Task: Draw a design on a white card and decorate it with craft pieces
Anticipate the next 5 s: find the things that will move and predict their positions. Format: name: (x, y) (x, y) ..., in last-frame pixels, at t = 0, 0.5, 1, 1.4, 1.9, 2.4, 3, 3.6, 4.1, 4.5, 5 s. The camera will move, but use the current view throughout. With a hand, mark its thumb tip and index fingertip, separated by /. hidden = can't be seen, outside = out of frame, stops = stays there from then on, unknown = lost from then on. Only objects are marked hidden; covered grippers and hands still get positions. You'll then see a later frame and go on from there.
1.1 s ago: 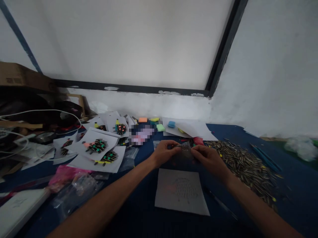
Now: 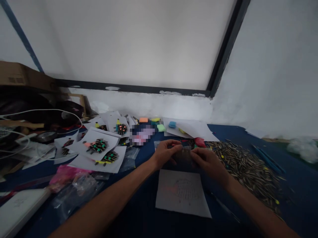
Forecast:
small clear plastic bag of craft eyes: (185, 155) (185, 154) (183, 149) (185, 150) (184, 153) (182, 152) (181, 151) (178, 150) stops
left hand: (183, 146)/(182, 144) (177, 144)/(178, 146) (171, 143)/(175, 143) (188, 147)/(185, 151) (185, 149)/(182, 149) (186, 150)/(183, 150) (188, 154)/(184, 155) (182, 150)/(180, 152) (182, 151)/(180, 152) stops
right hand: (189, 151)/(191, 160) (190, 153)/(192, 160) (194, 147)/(193, 149) (191, 150)/(187, 152) (187, 154)/(185, 155) (188, 156)/(187, 153) (190, 156)/(187, 156) (190, 154)/(189, 155) (187, 176)/(186, 179) (189, 190)/(185, 194) (183, 174)/(183, 175)

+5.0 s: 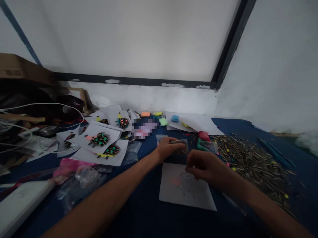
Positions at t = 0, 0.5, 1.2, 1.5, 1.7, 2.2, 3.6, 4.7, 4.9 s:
right hand: (188, 168)/(188, 169) (191, 155)/(193, 156) (189, 154)/(193, 155) (188, 158)/(188, 157) (188, 159)/(189, 158) (190, 159)/(189, 158) (186, 173)/(182, 176) (191, 184)/(182, 184) (191, 183)/(182, 185)

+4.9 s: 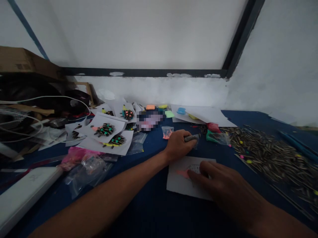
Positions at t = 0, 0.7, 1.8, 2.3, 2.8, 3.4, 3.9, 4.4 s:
right hand: (202, 175)/(192, 177) (207, 170)/(197, 168) (195, 168)/(195, 172) (199, 165)/(193, 167) (199, 165)/(196, 169) (197, 168)/(191, 171) (191, 169)/(187, 173) (188, 170)/(184, 173)

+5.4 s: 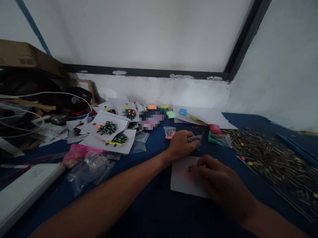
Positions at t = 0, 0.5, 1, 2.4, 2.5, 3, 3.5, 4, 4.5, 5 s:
small clear plastic bag of craft eyes: (196, 140) (196, 140) (197, 139) (206, 146) (207, 146) (207, 149) stops
left hand: (197, 140)/(194, 145) (197, 141)/(195, 145) (201, 138)/(198, 144) (211, 147)/(204, 150) (213, 147)/(203, 151) (215, 147)/(208, 153) (213, 144)/(211, 152) (215, 146)/(209, 152) (214, 145)/(208, 151) (214, 143)/(208, 150)
right hand: (199, 171)/(189, 173) (202, 171)/(188, 168) (213, 156)/(210, 159) (215, 151)/(214, 155) (215, 150)/(215, 157) (215, 152)/(215, 157) (214, 153)/(213, 156) (214, 154)/(214, 158) (214, 152)/(216, 158) (215, 153)/(213, 151)

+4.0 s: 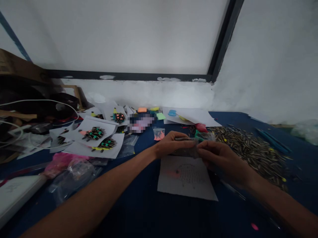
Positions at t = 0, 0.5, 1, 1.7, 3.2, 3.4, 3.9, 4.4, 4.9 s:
small clear plastic bag of craft eyes: (190, 148) (190, 147) (190, 147) (188, 147) (186, 141) (185, 139) stops
left hand: (197, 143)/(192, 149) (196, 142)/(191, 148) (196, 140)/(191, 147) (195, 138)/(192, 146) (192, 142)/(186, 145) (190, 140)/(185, 142) (190, 139)/(184, 144) (190, 141)/(185, 145) (188, 137)/(184, 142)
right hand: (196, 150)/(197, 154) (197, 148)/(199, 154) (197, 149)/(196, 147) (197, 150)/(194, 150) (204, 142)/(202, 140) (204, 146)/(202, 147) (194, 155)/(198, 159) (190, 157)/(189, 157) (199, 154)/(198, 157)

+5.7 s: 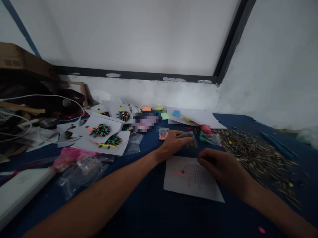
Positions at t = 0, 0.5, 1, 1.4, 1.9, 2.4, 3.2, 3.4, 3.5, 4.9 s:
right hand: (199, 159)/(199, 165) (198, 160)/(209, 173) (207, 170)/(212, 181) (207, 175)/(201, 177) (205, 177)/(200, 181) (207, 183)/(204, 188) (204, 183)/(202, 191) (205, 186)/(200, 192) (207, 187)/(200, 191) (213, 200)/(198, 192)

